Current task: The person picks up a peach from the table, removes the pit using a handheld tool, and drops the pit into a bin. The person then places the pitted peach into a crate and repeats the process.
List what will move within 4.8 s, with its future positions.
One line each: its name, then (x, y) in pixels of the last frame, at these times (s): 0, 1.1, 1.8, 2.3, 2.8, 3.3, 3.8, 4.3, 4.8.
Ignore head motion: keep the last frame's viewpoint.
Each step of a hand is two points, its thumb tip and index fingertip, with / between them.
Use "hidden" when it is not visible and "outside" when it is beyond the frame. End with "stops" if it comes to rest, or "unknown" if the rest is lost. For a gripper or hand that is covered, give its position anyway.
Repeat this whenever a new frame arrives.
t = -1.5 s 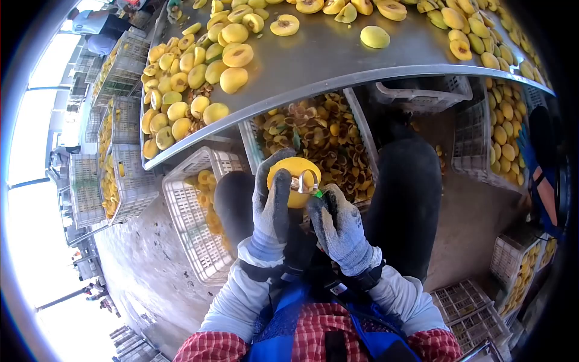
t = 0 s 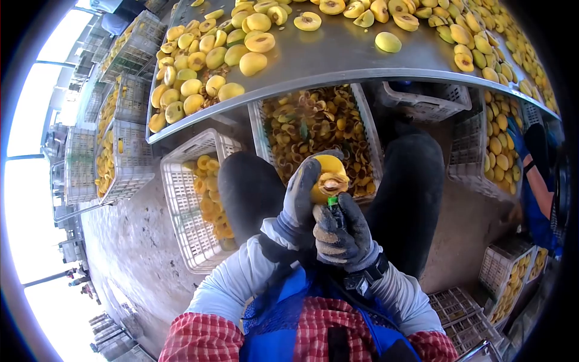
green-handled pitting tool: (333, 201) (333, 149) (336, 173) (336, 183) (329, 195) (344, 197) (323, 172) (339, 160) (334, 171)
yellow peach half: (231, 92) (266, 95) (327, 149) (325, 171) (329, 179) (305, 178) hidden hidden hidden
yellow peach half: (252, 63) (252, 63) (252, 63) (252, 63) (252, 63) (252, 63) (252, 63) (248, 77) (257, 104)
peach pit with yellow flesh: hidden (266, 96) (330, 154) (322, 173) (331, 185) (345, 180) (324, 163) (340, 152) hidden
left hand: (308, 162)/(329, 156) (260, 93)/(265, 82) (333, 177)/(309, 125) (307, 149)/(323, 146) (328, 163)/(334, 157) (298, 175)/(292, 157) (250, 83)/(236, 69) (253, 89)/(241, 66) (241, 95)/(253, 91)
right hand: (347, 190)/(329, 215) (336, 155)/(323, 169) (332, 183)/(329, 174) (333, 195)/(343, 189) (329, 206)/(317, 210) (351, 190)/(339, 221) (333, 171)/(319, 197) (342, 160)/(328, 184) (239, 186)/(256, 201)

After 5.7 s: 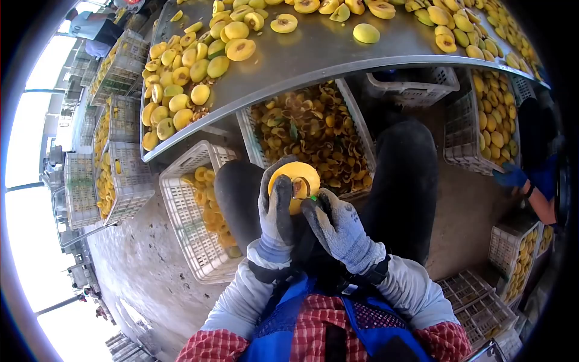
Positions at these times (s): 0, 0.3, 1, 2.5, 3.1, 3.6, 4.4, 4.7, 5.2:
green-handled pitting tool: (312, 196) (308, 197) (324, 227) outside outside outside (380, 153) (370, 177) (375, 127)
yellow peach half: (295, 184) (300, 184) (197, 218) hidden hidden hidden hidden hidden hidden
heap of peach halves: hidden hidden outside outside (318, 25) (295, 46) (289, 39) stops
yellow peach half: hidden hidden hidden hidden hidden hidden (269, 49) (255, 53) (296, 72)
peach pit with yellow flesh: hidden hidden hidden hidden hidden hidden hidden (251, 56) (298, 75)
green leaf: hidden hidden hidden outside hidden hidden hidden (286, 45) (286, 45)
left hand: (280, 179)/(289, 163) (295, 179)/(294, 161) (199, 218)/(192, 210) outside outside (275, 16)/(259, 5) (277, 66)/(257, 57) (269, 62)/(238, 48) (302, 74)/(288, 56)
right hand: (305, 217)/(306, 205) (310, 212)/(306, 213) (337, 221)/(323, 255) outside outside outside (380, 169)/(369, 162) (367, 190)/(357, 186) (366, 135)/(361, 129)

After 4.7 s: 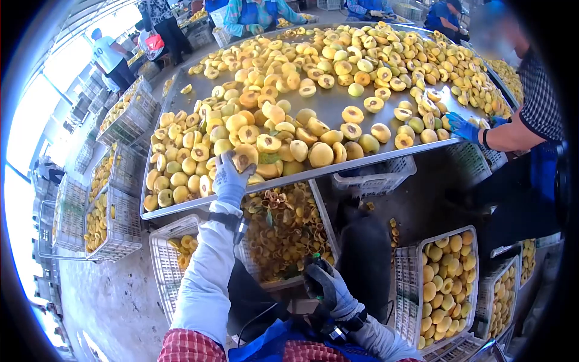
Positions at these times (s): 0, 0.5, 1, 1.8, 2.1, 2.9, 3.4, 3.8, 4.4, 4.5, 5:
green-handled pitting tool: (316, 257) (324, 222) (310, 236) (301, 275) (298, 272) (301, 286) (288, 280) (282, 262) (309, 246) (307, 243) (299, 251)
yellow peach half: (244, 158) (270, 181) (287, 232) (288, 262) (292, 260) (298, 264) (230, 268) hidden hidden hidden hidden
yellow peach half: hidden hidden (253, 179) (253, 179) (253, 179) (253, 179) (253, 179) (253, 179) (253, 174) (249, 170) (293, 241)
peach pit with yellow flesh: (242, 161) (272, 184) (286, 234) (295, 266) hidden hidden (288, 270) hidden hidden hidden hidden
left hand: (254, 167)/(233, 152) (274, 183)/(267, 167) (273, 225)/(282, 223) (282, 261)/(278, 249) (288, 259)/(282, 245) (304, 264)/(303, 249) (221, 267)/(221, 260) (232, 216)/(224, 204) (257, 178)/(250, 166) (255, 174)/(249, 168) (283, 231)/(287, 227)
right hand: (312, 266)/(307, 263) (316, 228)/(315, 223) (307, 247)/(310, 235) (295, 285)/(298, 275) (297, 282)/(290, 290) (308, 277)/(302, 298) (298, 275)/(289, 294) (285, 266)/(275, 270) (309, 249)/(299, 253) (310, 246)/(300, 250) (297, 260)/(300, 258)

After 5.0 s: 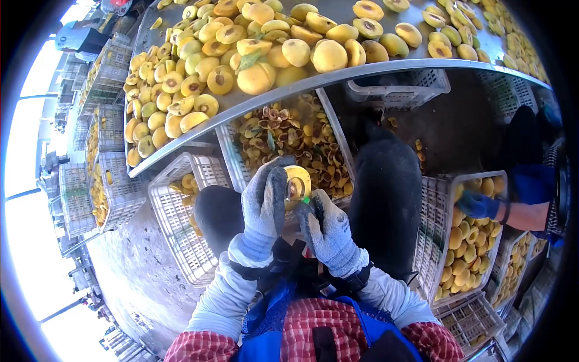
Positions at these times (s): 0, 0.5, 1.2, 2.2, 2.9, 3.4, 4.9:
green-handled pitting tool: (305, 198) (299, 212) (302, 228) (290, 247) (286, 237) (309, 186) (290, 225)
yellow peach half: (295, 185) (295, 200) (300, 209) (298, 221) hidden hidden hidden
yellow peach half: (254, 47) (254, 47) (254, 47) (254, 47) (254, 47) (269, 117) (197, 218)
peach pit with yellow flesh: (294, 188) (293, 205) hidden (292, 228) (279, 221) (306, 171) hidden
peach pit with yellow flesh: hidden hidden hidden hidden hidden (276, 115) (285, 211)
green leaf: (249, 61) (249, 61) (249, 61) (249, 61) (249, 61) (258, 89) hidden
left hand: (278, 173)/(285, 163) (284, 191)/(291, 175) (297, 205)/(299, 194) (275, 208)/(297, 208) (218, 153)/(202, 143) (275, 127)/(262, 95) (209, 220)/(192, 209)
right hand: (302, 213)/(307, 208) (304, 222)/(292, 221) (310, 227)/(298, 253) (302, 237)/(292, 269) (297, 223)/(287, 255) (320, 178)/(299, 206) (302, 215)/(289, 249)

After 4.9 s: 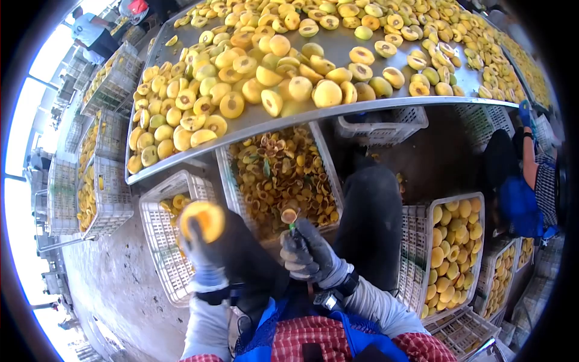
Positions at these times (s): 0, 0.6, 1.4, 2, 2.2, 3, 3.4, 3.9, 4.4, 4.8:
green-handled pitting tool: (292, 227) (298, 194) (321, 204) (298, 229) (292, 235) (289, 249) (282, 254) (296, 252) (283, 217) (283, 213)
yellow peach half: (271, 102) (275, 100) (284, 219) (284, 215) (282, 221) (286, 225) (276, 229) (257, 231) (254, 235) hidden
left hand: (214, 224)/(198, 213) (285, 110)/(282, 82) (305, 214)/(304, 187) (265, 211)/(276, 197) (270, 217)/(276, 200) (273, 217)/(283, 214) (276, 230)/(275, 216) (234, 230)/(246, 220) (244, 240)/(233, 224) (192, 190)/(176, 174)
right hand: (303, 220)/(292, 248) (302, 199)/(291, 219) (311, 217)/(303, 210) (297, 243)/(302, 236) (290, 250)/(291, 239) (299, 241)/(296, 269) (293, 246)/(284, 276) (303, 245)/(292, 275) (272, 234)/(281, 220) (280, 226)/(281, 219)

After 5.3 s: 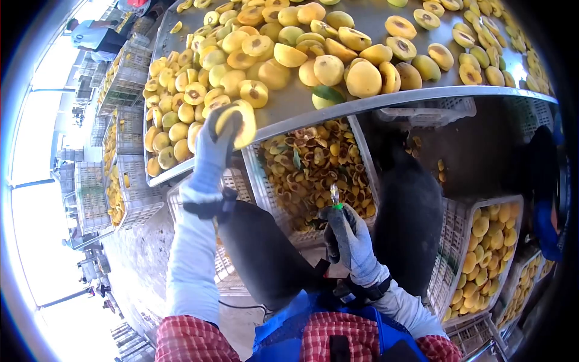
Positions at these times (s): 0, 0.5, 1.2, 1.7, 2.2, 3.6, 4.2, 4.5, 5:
green-handled pitting tool: (337, 205) (326, 230) (317, 268) (321, 272) (326, 285) (319, 244) (346, 207) (347, 212) (320, 251)
yellow peach half: (238, 123) (314, 217) (320, 243) (314, 252) (328, 258) hidden hidden hidden hidden
yellow peach half: (195, 138) (195, 138) (195, 138) (195, 138) (195, 138) (195, 138) (202, 142) (312, 225) (300, 239)
left hand: (236, 124)/(235, 111) (290, 209)/(306, 189) (319, 240)/(318, 227) (320, 248)/(325, 230) (327, 247)/(336, 243) (199, 222)/(186, 213) (223, 152)/(191, 129) (309, 240)/(297, 192) (291, 240)/(293, 225)
right hand: (329, 216)/(325, 217) (323, 247)/(326, 233) (331, 261)/(317, 288) (332, 265)/(316, 296) (338, 273)/(326, 304) (327, 249)/(317, 264) (346, 216)/(329, 228) (329, 227)/(320, 218) (313, 265)/(322, 257)

